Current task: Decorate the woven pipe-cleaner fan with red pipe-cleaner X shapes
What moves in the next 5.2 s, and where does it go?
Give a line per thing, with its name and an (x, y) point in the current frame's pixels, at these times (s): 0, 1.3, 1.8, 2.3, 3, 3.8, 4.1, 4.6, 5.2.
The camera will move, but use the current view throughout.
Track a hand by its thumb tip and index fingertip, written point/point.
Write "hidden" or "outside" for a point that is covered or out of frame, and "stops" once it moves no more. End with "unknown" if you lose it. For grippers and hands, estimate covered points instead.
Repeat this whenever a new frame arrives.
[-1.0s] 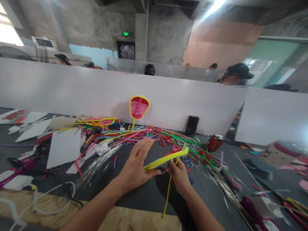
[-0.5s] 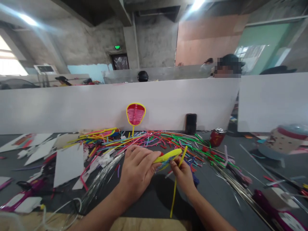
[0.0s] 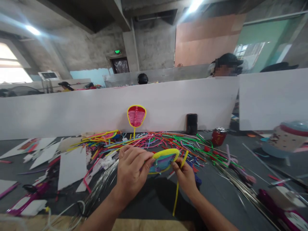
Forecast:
teal, purple and blue woven fan: (161, 162) (156, 151) (146, 146) (144, 145) (148, 150) (148, 151) (142, 151) (140, 149) (145, 151)
yellow pipe cleaner: (178, 184) (181, 179) (178, 158) (182, 169) (188, 169) (186, 185) (187, 193) (158, 178) (159, 173)
left hand: (151, 158)/(154, 157) (155, 170)/(158, 171) (151, 165)/(153, 164) (150, 164)/(152, 164) (157, 173)/(157, 171) (155, 172)/(155, 171) (153, 169)/(152, 168) (157, 172)/(155, 168) (157, 171)/(158, 171)
right hand: (173, 162)/(172, 163) (180, 154)/(177, 152) (184, 161)/(177, 157) (167, 172)/(163, 171) (162, 173)/(164, 176) (160, 177)/(158, 180) (157, 182)/(153, 178) (161, 182)/(158, 186) (159, 174)/(160, 183)

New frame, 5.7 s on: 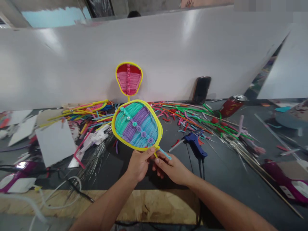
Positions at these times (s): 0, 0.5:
right hand: (155, 159)/(154, 162) (159, 154)/(157, 154)

